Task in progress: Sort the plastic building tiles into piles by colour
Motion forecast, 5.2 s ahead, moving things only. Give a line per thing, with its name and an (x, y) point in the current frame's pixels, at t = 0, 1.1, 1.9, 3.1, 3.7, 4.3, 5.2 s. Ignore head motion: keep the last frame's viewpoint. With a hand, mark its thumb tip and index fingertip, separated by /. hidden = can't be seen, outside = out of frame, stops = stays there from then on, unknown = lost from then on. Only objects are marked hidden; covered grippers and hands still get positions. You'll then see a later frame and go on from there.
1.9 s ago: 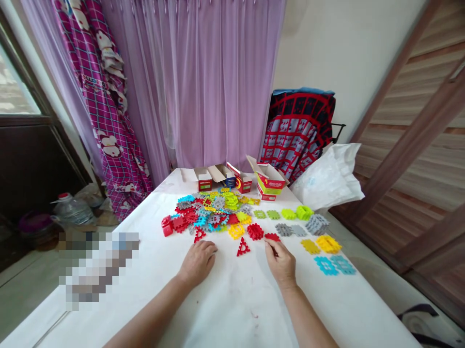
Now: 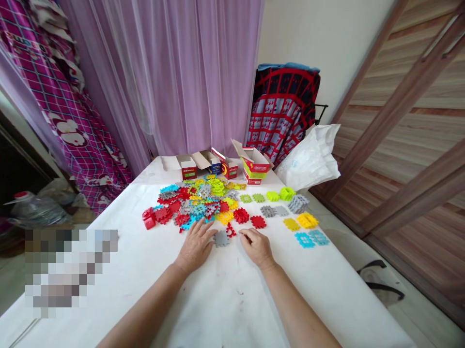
grey solid square tile: (220, 238) (262, 236) (268, 235) (281, 209) stops
grey lattice square tile: hidden (182, 218) (182, 218) (182, 218) (182, 218) (179, 220) (210, 228)
left hand: (209, 240)/(217, 232) (191, 231)/(198, 228) (191, 231)/(198, 228) (191, 231)/(197, 228) (170, 226)/(176, 223) (163, 228)/(170, 223) (164, 228)/(171, 223)
right hand: (243, 234)/(238, 233) (267, 246)/(261, 226) (268, 241)/(274, 232) (283, 213)/(286, 207) (249, 223)/(245, 221) (182, 221)/(186, 213) (219, 222)/(218, 224)

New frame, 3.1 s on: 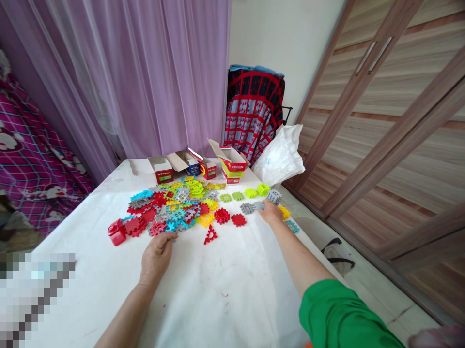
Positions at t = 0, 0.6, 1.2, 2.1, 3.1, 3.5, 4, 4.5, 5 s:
grey lattice square tile: (157, 228) (157, 228) (153, 231) (189, 236) (190, 240) (189, 240) (190, 238) (190, 238) (271, 191)
left hand: (168, 241)/(175, 237) (143, 240)/(150, 235) (135, 242)/(143, 235) (136, 242)/(145, 236) (137, 242)/(145, 236) (139, 240)/(146, 235) stops
right hand: (260, 209)/(262, 203) (229, 224)/(225, 222) (158, 231)/(161, 222) (199, 227)/(198, 229) (203, 237)/(199, 234) (196, 239)/(193, 231) (190, 249)/(192, 236) (193, 248)/(191, 238) (276, 198)/(270, 187)

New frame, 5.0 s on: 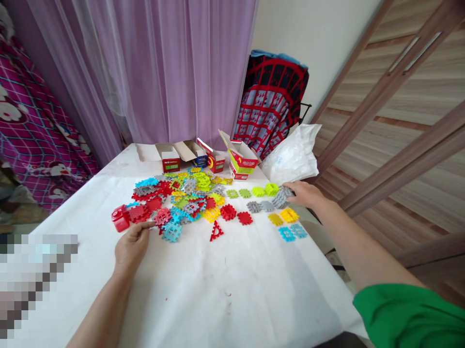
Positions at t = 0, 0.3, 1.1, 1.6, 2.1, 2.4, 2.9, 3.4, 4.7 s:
red lattice square tile: (162, 217) (162, 217) (162, 217) (162, 217) (162, 217) (160, 218) (166, 218) (201, 235) (221, 216)
left hand: (145, 229)/(151, 224) (146, 228)/(151, 224) (146, 228)/(151, 224) (146, 231)/(154, 227) (160, 229)/(161, 221) (160, 229)/(160, 225) (168, 229)/(167, 226) (192, 244)/(193, 230) (180, 240)/(188, 233)
right hand: (287, 199)/(280, 187) (292, 199)/(281, 188) (290, 197)/(281, 185) (225, 220)/(220, 218) (211, 236)/(205, 237) (211, 236)/(205, 237) (211, 234)/(206, 236) (207, 236)/(207, 233) (222, 225)/(218, 208)

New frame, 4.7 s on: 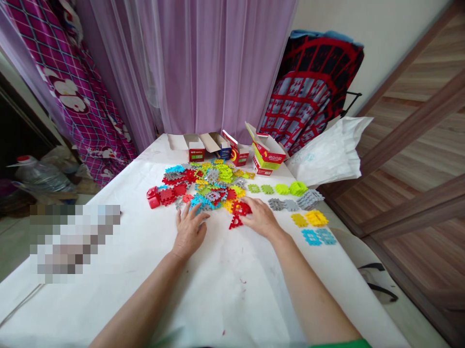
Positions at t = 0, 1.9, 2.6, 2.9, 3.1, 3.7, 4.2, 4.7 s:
red lattice square tile: (241, 208) hidden (250, 204) stops
left hand: (201, 224)/(209, 219) (201, 222)/(207, 217) (201, 221)/(207, 217) (201, 222)/(207, 217) (201, 223)/(207, 218) (204, 224)/(212, 220) (207, 228)/(217, 221) (172, 199)/(170, 192)

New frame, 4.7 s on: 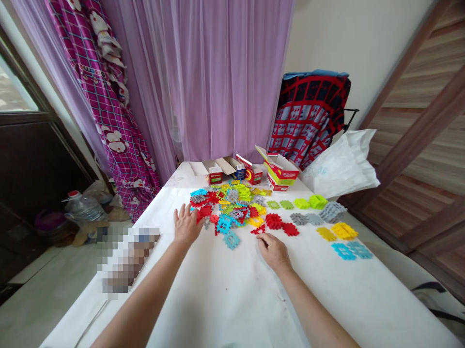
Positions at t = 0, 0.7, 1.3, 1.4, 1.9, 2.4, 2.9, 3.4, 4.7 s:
red triangle tile: (259, 230) (259, 230) (259, 230) (259, 230) (259, 230) (259, 230) (259, 230) (259, 230) (247, 234)
red solid square tile: (198, 216) (201, 215) (253, 236) (253, 237) (254, 242) (267, 242) (292, 225) stops
left hand: (203, 219)/(199, 212) (203, 220)/(198, 215) (243, 240)/(239, 232) (230, 233)/(230, 228) (216, 226)/(217, 221) stops
right hand: (261, 240)/(255, 240) (261, 240)/(254, 238) (259, 242)/(254, 234) (255, 246)/(250, 235) (255, 253)/(247, 236) (271, 252)/(264, 237) (297, 231)/(289, 223) (295, 234)/(285, 225) (253, 240)/(249, 238)

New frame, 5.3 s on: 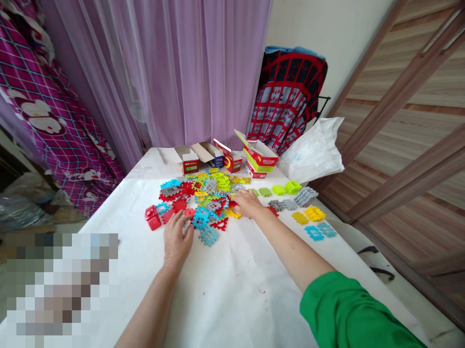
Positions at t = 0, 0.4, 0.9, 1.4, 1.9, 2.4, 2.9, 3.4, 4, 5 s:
red solid square tile: (232, 202) (226, 205) (214, 230) (219, 233) (272, 210) stops
red solid square tile: (170, 216) (170, 216) (170, 216) (170, 216) (170, 216) (170, 216) (170, 216) (170, 216) (170, 219) (223, 236)
left hand: (190, 223)/(191, 217) (193, 224)/(194, 218) (210, 230)/(209, 228) (215, 233)/(212, 240) (212, 229)/(210, 235) (211, 230)/(209, 233) (201, 225)/(200, 231) (166, 222)/(161, 215) (174, 223)/(165, 220) (221, 244)/(216, 228)
right hand: (236, 207)/(233, 204) (233, 205)/(229, 199) (220, 223)/(213, 221) (226, 241)/(218, 224) (278, 217)/(270, 203) (274, 219)/(267, 205) (262, 207)/(256, 202) (233, 229)/(225, 229) (233, 230)/(226, 231) (230, 245)/(223, 225)

